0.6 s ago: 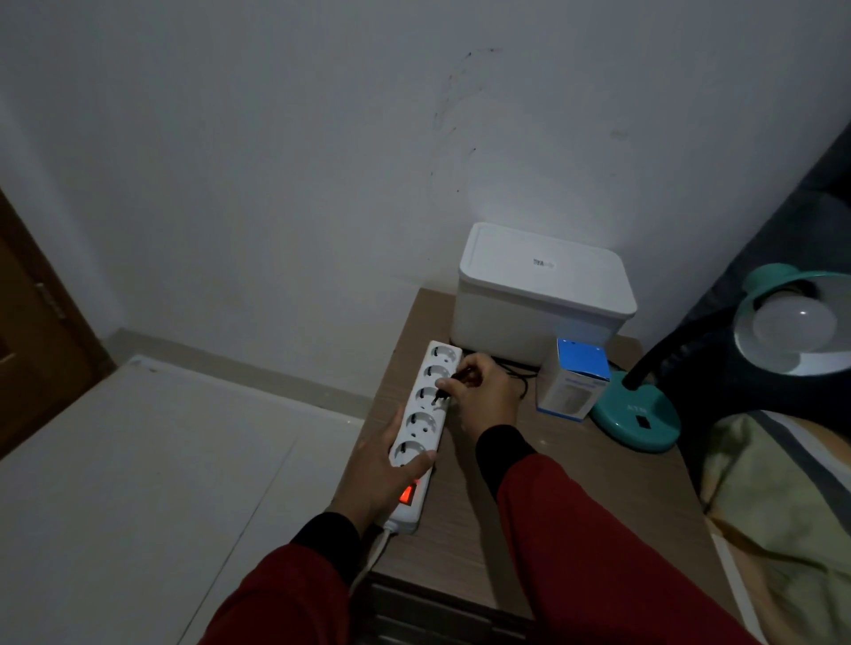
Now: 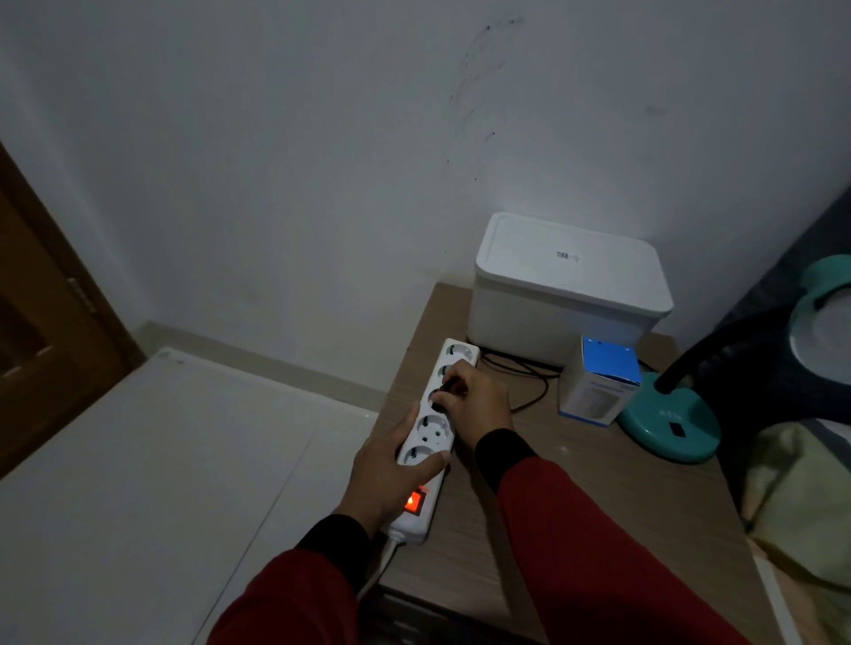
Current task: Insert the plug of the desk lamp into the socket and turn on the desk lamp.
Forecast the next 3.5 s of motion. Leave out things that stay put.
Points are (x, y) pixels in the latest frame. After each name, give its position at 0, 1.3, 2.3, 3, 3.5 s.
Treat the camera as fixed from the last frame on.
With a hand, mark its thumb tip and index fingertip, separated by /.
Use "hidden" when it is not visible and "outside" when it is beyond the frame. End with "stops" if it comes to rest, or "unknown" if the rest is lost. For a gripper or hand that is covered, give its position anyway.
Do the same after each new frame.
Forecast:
left hand: (448, 450)/(430, 400) (579, 401)/(562, 386) (656, 459)/(639, 425) (658, 459)/(645, 423) (655, 458)/(651, 413)
right hand: (435, 396)/(443, 384) (637, 460)/(656, 457) (673, 459)/(686, 443) (671, 458)/(675, 430) (668, 459)/(680, 426)

